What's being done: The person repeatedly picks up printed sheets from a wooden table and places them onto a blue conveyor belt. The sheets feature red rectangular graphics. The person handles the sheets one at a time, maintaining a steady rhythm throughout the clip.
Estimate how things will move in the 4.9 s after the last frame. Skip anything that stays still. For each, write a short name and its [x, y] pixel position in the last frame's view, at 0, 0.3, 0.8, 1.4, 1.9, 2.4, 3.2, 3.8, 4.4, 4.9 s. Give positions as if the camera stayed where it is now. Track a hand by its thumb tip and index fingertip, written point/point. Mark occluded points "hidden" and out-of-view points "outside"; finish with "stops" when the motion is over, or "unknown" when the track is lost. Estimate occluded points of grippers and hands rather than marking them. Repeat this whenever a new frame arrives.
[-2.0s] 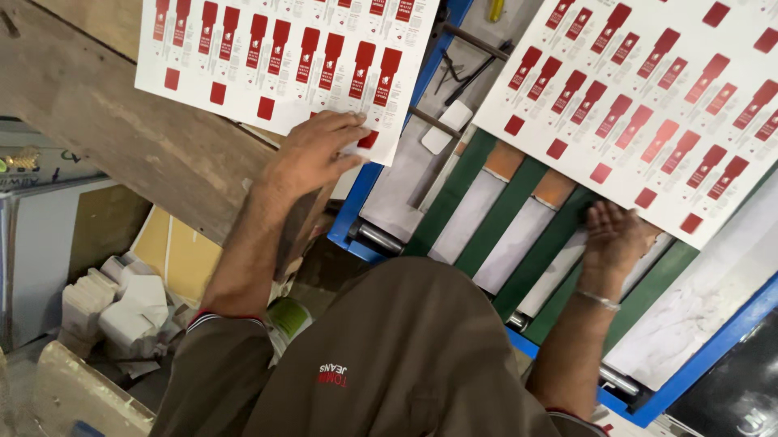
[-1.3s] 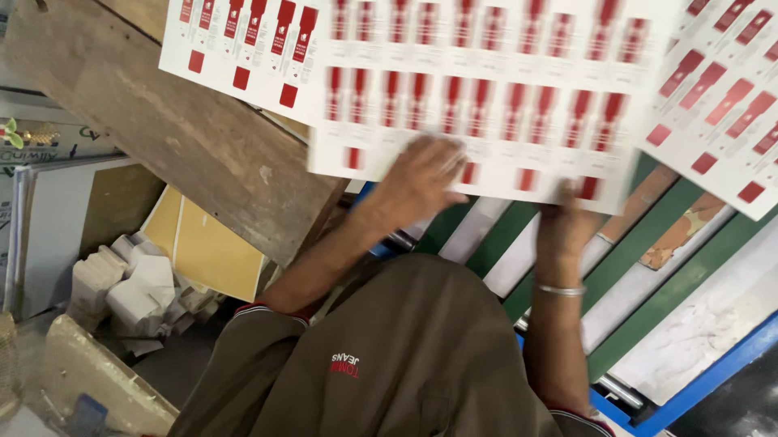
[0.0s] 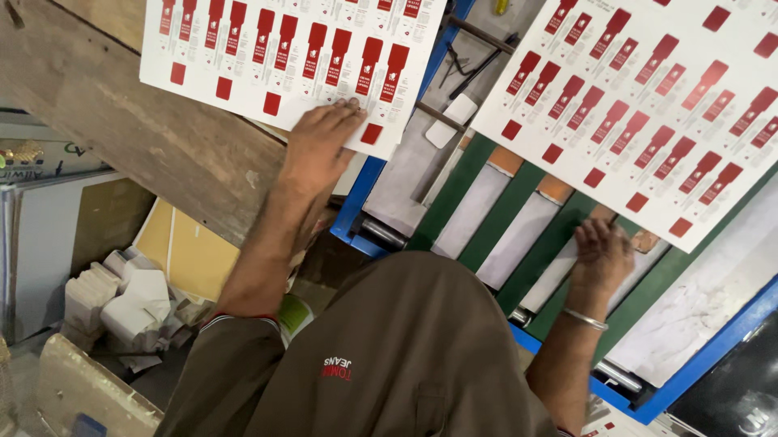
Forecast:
white sheet with red print: [292, 42] [361, 63] [410, 75] [647, 135] [639, 133] [695, 55] [695, 55] [695, 55] hidden hidden
white sheet with red print: hidden [192, 40] [192, 40] [192, 40] [192, 40] [293, 39] [662, 143] [632, 142] [654, 99] [683, 49]
left hand: [350, 142]/[362, 111] [435, 166]/[449, 142] [429, 181]/[419, 132] [375, 143]/[371, 104] [369, 142]/[373, 119] [331, 127]/[336, 97] [368, 128]/[373, 98] [366, 135]/[372, 105] [369, 138]/[370, 106] [351, 140]/[350, 102]
right hand: [623, 223]/[613, 218] [509, 204]/[507, 178] [522, 166]/[523, 150] [696, 248]/[707, 238] [691, 247]/[694, 244] [577, 199]/[570, 191] [689, 237]/[711, 232] [658, 238]/[672, 229] [694, 200]/[710, 192] [675, 186]/[658, 174]

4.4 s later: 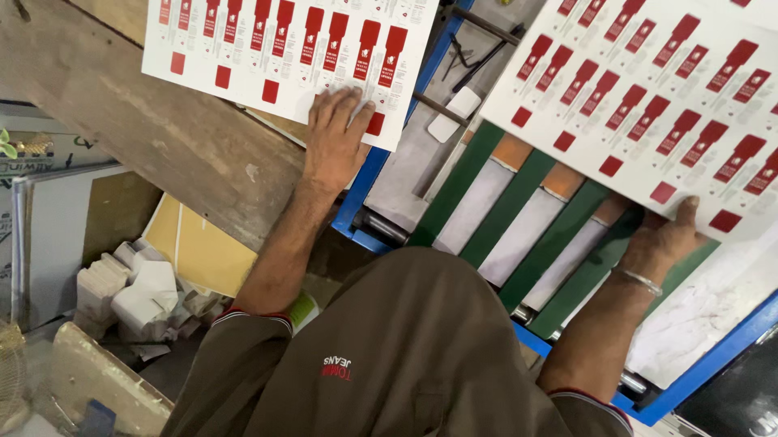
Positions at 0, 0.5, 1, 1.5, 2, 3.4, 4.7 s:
white sheet with red print: [656, 97] [687, 46] [687, 46] [687, 46] hidden hidden hidden
white sheet with red print: [289, 36] [283, 37] [406, 75] [658, 137] [642, 118] [690, 48] hidden
white sheet with red print: hidden hidden [280, 44] [280, 44] [280, 44] [638, 155] [669, 75]
left hand: [368, 133]/[369, 102] [350, 136]/[349, 97] [469, 202]/[475, 167] [362, 130]/[364, 97] [363, 139]/[366, 108] [365, 126]/[372, 102] [367, 143]/[367, 104]
right hand: [696, 198]/[713, 189] [678, 183]/[661, 170] [488, 166]/[494, 140] [705, 233]/[711, 226] [695, 217]/[695, 207] [666, 252]/[687, 249] [708, 171]/[693, 151]

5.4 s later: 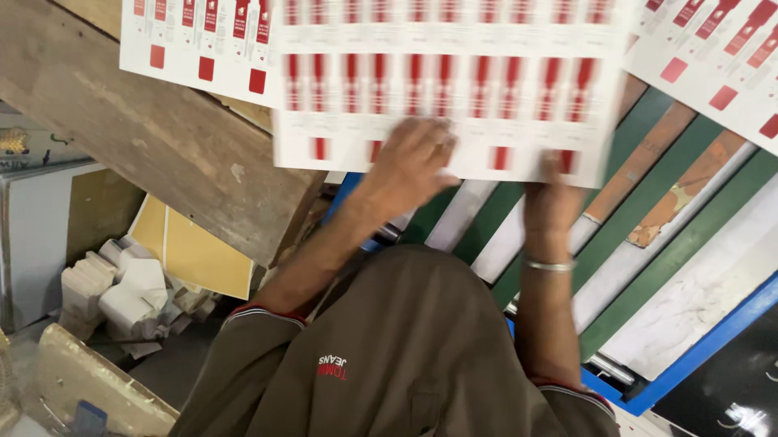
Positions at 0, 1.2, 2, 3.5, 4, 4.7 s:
white sheet with red print: [444, 61] [680, 48] [680, 48] hidden hidden hidden
white sheet with red print: [201, 30] [270, 33] [638, 133] [702, 78] hidden hidden
white sheet with red print: hidden hidden [266, 33] [441, 66] [642, 140] [630, 121]
left hand: [458, 183]/[454, 142] [328, 119]/[336, 87] [365, 120]/[368, 89] [456, 188]/[458, 150] [355, 111]/[365, 83] [362, 125]/[371, 89]
right hand: [549, 155]/[569, 129] [561, 182]/[551, 173] [689, 231]/[700, 230] [528, 166]/[556, 140] [666, 246]/[683, 244] [643, 223]/[638, 210]

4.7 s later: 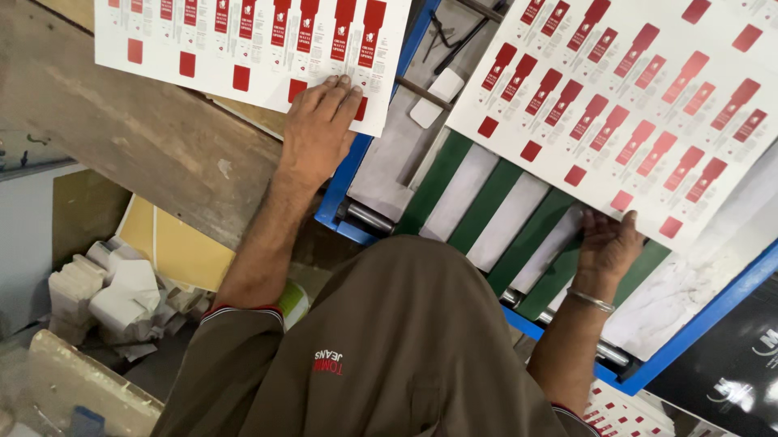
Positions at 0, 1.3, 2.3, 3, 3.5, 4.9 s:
white sheet with red print: [620, 112] outside outside hidden hidden hidden
white sheet with red print: [249, 30] [247, 11] [736, 17] outside outside hidden
left hand: [352, 125]/[359, 89] [290, 45]/[276, 32] [339, 73]/[330, 22] [323, 86]/[328, 42] [467, 152]/[474, 109] [369, 82]/[383, 46]
right hand: [637, 214]/[632, 200] [567, 222]/[567, 198] [724, 151]/[744, 144] [725, 136]/[714, 127] [528, 111]/[557, 77] [554, 151]/[555, 128]

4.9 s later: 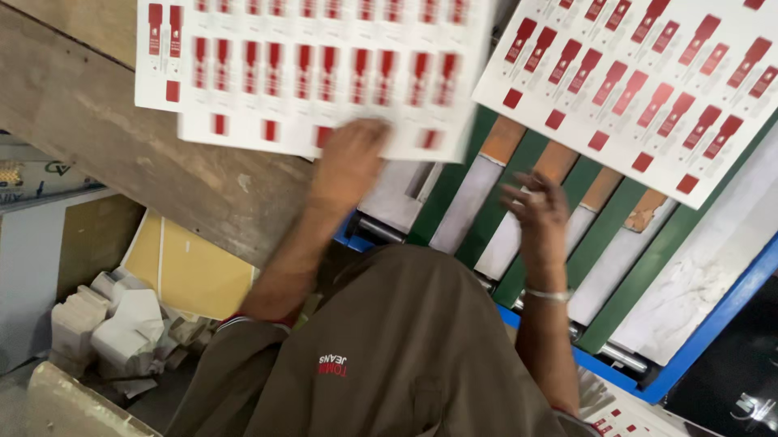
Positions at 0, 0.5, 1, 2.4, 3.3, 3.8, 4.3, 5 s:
white sheet with red print: [331, 51] [594, 103] [593, 143] [639, 26] [639, 26] hidden hidden hidden
white sheet with red print: [158, 51] [158, 51] [158, 51] [594, 135] [585, 123] [603, 80] stops
white sheet with red print: hidden hidden hidden [279, 56] [279, 56] [277, 52] [421, 81] [592, 157]
left hand: [376, 153]/[387, 127] [381, 145]/[369, 103] [357, 130]/[363, 108] [355, 130]/[361, 105] [360, 147]/[361, 115] [343, 137]/[344, 104] [451, 189]/[445, 147] [352, 125]/[359, 107]
right hand: [536, 200]/[535, 179] [623, 206]/[655, 190] [626, 232]/[641, 223] [653, 234]/[673, 227] [629, 224]/[636, 212] [593, 221]/[587, 215] [515, 174]/[541, 149] [631, 252]/[642, 243]

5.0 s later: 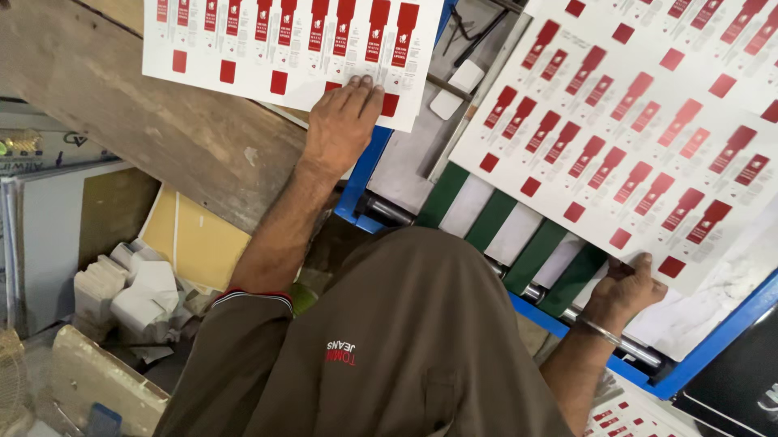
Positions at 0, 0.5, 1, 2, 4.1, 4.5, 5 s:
white sheet with red print: [620, 152] [619, 114] [687, 72] [687, 72] hidden hidden hidden
white sheet with red print: [289, 24] [282, 25] [411, 69] [605, 150] [727, 30] stops
white sheet with red print: hidden hidden [190, 40] [287, 22] [316, 33] [460, 107] [627, 131]
left hand: [367, 106]/[376, 87] [358, 121]/[360, 84] [474, 180]/[482, 151] [368, 111]/[371, 74] [328, 124]/[326, 97] [471, 221]/[478, 184] [318, 143]/[323, 120]
right hand: [649, 253]/[662, 244] [641, 228]/[635, 218] [496, 177]/[506, 143] [635, 248]/[658, 242] [648, 206]/[651, 192] [539, 184]/[539, 171] [649, 235]/[667, 222]

